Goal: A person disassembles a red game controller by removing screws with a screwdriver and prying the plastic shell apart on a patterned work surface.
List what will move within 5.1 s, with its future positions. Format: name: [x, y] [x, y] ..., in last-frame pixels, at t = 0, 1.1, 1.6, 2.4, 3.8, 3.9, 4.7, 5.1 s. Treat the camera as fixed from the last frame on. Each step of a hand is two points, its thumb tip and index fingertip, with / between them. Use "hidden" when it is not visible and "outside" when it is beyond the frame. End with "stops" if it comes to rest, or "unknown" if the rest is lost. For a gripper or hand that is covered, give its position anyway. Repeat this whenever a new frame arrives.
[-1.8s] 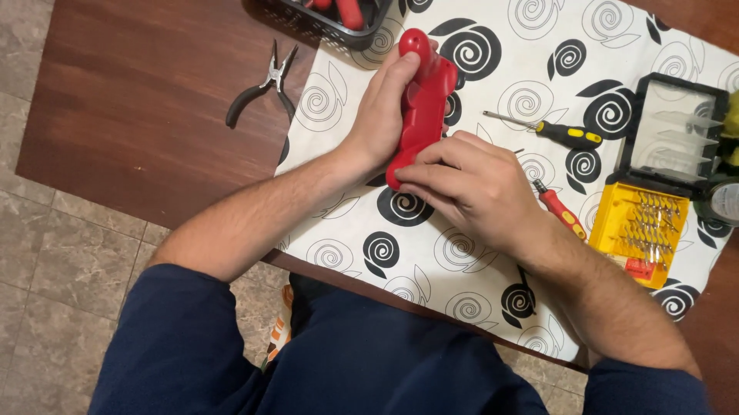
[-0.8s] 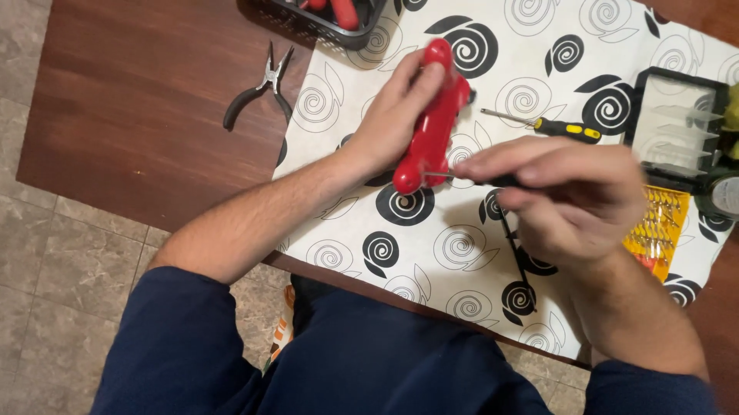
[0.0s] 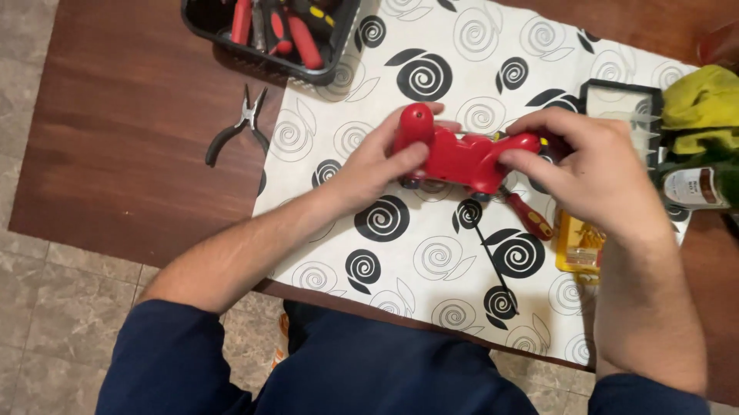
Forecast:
red game controller: [462, 157] [441, 222] [442, 221] [439, 223] stops
black and red screwdriver: hidden [534, 166] [522, 166] [515, 178] [505, 169] stops
left hand: [426, 148]/[443, 110] [445, 185]/[463, 149] [445, 185]/[462, 152] [445, 189]/[463, 156] stops
right hand: [503, 159]/[512, 138] [552, 175]/[569, 155] [533, 169]/[546, 156] [524, 199]/[529, 169] [519, 183]/[532, 167] [528, 189]/[538, 175] [508, 198]/[544, 175] [500, 183]/[532, 166]

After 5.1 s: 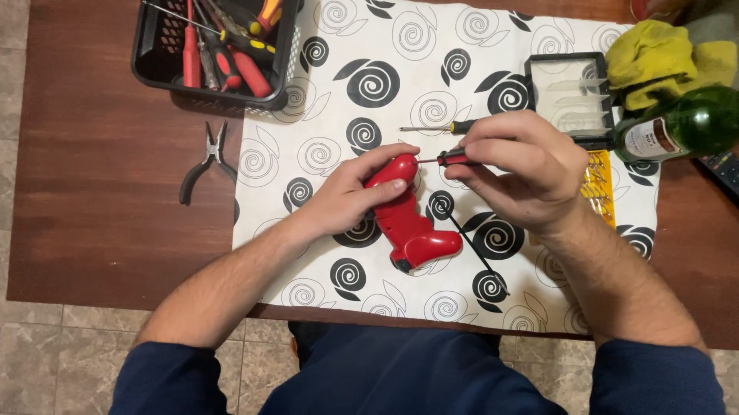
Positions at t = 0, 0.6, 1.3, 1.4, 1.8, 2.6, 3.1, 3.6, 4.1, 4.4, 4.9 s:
right hand: [446, 170]/[469, 149] [447, 194]/[477, 154] [468, 189]/[470, 167] [453, 172]/[462, 175] [446, 176]/[446, 151] [459, 167]/[462, 164] [445, 169]/[457, 161] [443, 163]/[463, 156] [445, 162]/[466, 155] [440, 161]/[457, 151] [439, 164]/[469, 145]

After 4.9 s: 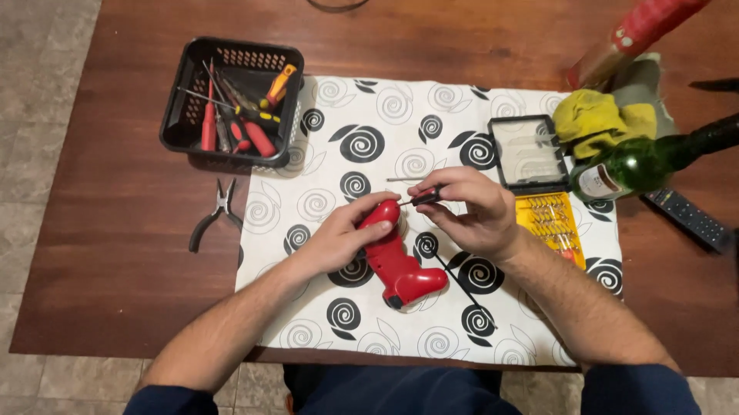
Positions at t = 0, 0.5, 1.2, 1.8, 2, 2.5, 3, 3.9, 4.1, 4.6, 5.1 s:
red game controller: [393, 261] [389, 254] [389, 256] [392, 248] [391, 249] [388, 249] [387, 248] [384, 219] [379, 218] [396, 213] [403, 192]
black and red screwdriver: [421, 198] [416, 205] [427, 206] [434, 218] [436, 216] [429, 219] [423, 219] [448, 187] [422, 192] [399, 186] [399, 186]
left hand: [389, 225]/[398, 196] [386, 220]/[394, 190] [388, 226]/[397, 192] [392, 219]/[399, 182] [394, 217]/[404, 188] [390, 218]/[394, 182] [388, 217]/[390, 192] [367, 207]/[369, 177] [359, 199]/[361, 168] [380, 261]/[391, 246] [387, 230]/[367, 152]
right hand: [416, 207]/[438, 190] [428, 210]/[413, 197] [409, 210]/[448, 209] [436, 231]/[449, 210] [428, 225]/[481, 222] [461, 222]/[441, 218] [462, 226]/[438, 215] [458, 197]/[443, 176] [437, 205]/[425, 186] [485, 174]/[409, 180] [433, 216]/[450, 148]

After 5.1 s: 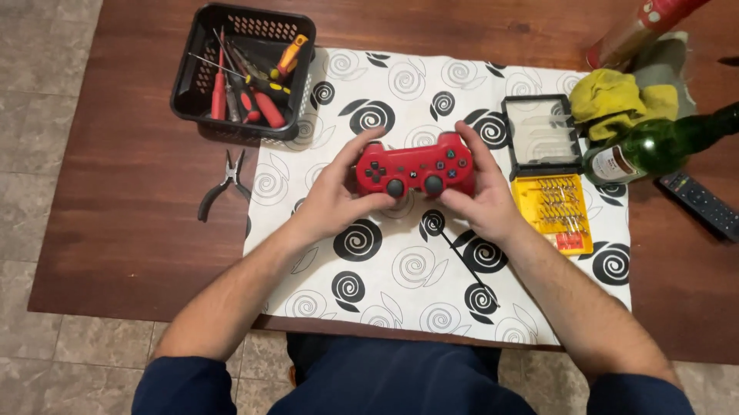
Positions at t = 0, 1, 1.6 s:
red game controller: [413, 167] [416, 186] [417, 187]
left hand: [395, 204]/[378, 125] [393, 218]/[383, 155] [393, 220]/[386, 152]
right hand: [442, 193]/[463, 124] [434, 220]/[462, 155] [432, 220]/[450, 152]

